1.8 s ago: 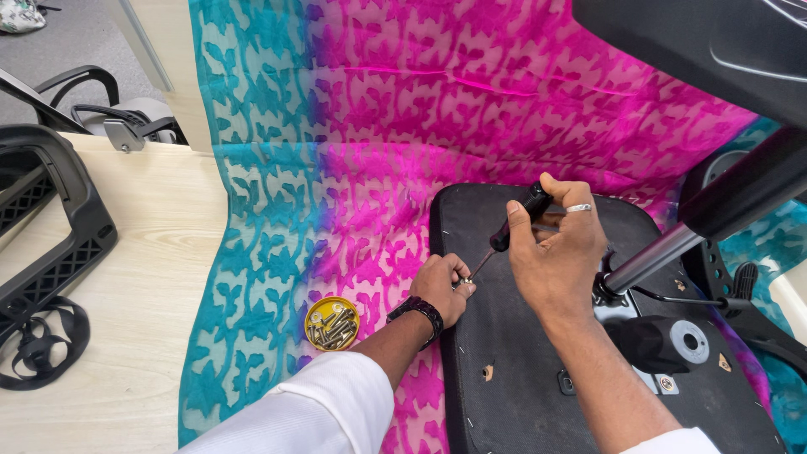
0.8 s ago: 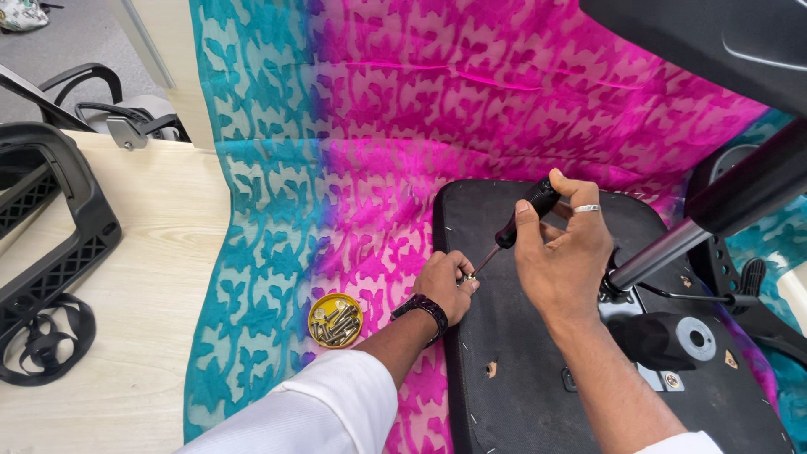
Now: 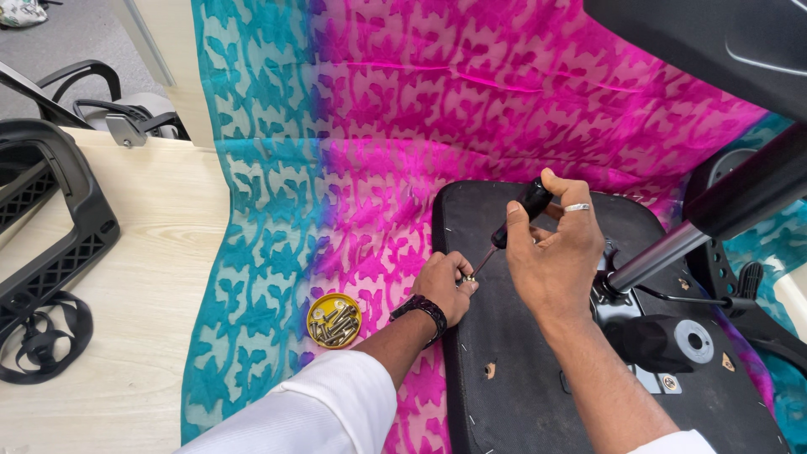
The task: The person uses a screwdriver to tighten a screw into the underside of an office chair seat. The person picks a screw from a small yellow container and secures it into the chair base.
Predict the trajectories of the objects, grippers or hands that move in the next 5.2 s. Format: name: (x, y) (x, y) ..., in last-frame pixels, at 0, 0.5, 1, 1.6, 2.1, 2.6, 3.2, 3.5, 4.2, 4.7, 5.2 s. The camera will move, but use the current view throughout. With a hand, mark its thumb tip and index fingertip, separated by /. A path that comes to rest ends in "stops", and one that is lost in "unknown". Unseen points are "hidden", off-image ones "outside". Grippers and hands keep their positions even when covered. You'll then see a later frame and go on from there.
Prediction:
right hand: (511, 200)/(541, 177) (523, 202)/(557, 183) (514, 208)/(553, 188) (512, 205)/(548, 182) (504, 203)/(532, 177) (510, 203)/(534, 180) (504, 204)/(537, 189) (513, 201)/(540, 184) (515, 202)/(550, 179) (517, 207)/(549, 185) (514, 207)/(540, 187)

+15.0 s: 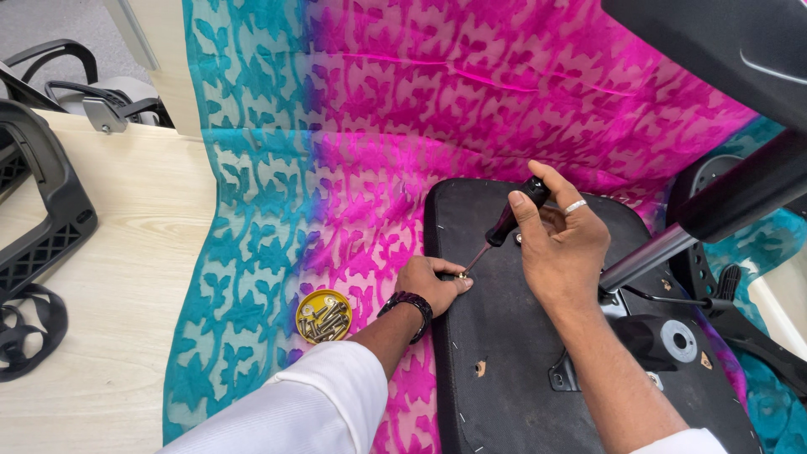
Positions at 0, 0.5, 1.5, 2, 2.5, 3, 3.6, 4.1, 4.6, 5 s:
right hand: (510, 197)/(532, 169) (518, 196)/(540, 164) (507, 206)/(541, 176) (514, 202)/(540, 174) (514, 200)/(540, 175) (503, 200)/(532, 177) (519, 198)/(545, 177) (510, 196)/(536, 176) (508, 198)/(541, 187) (510, 197)/(543, 187)

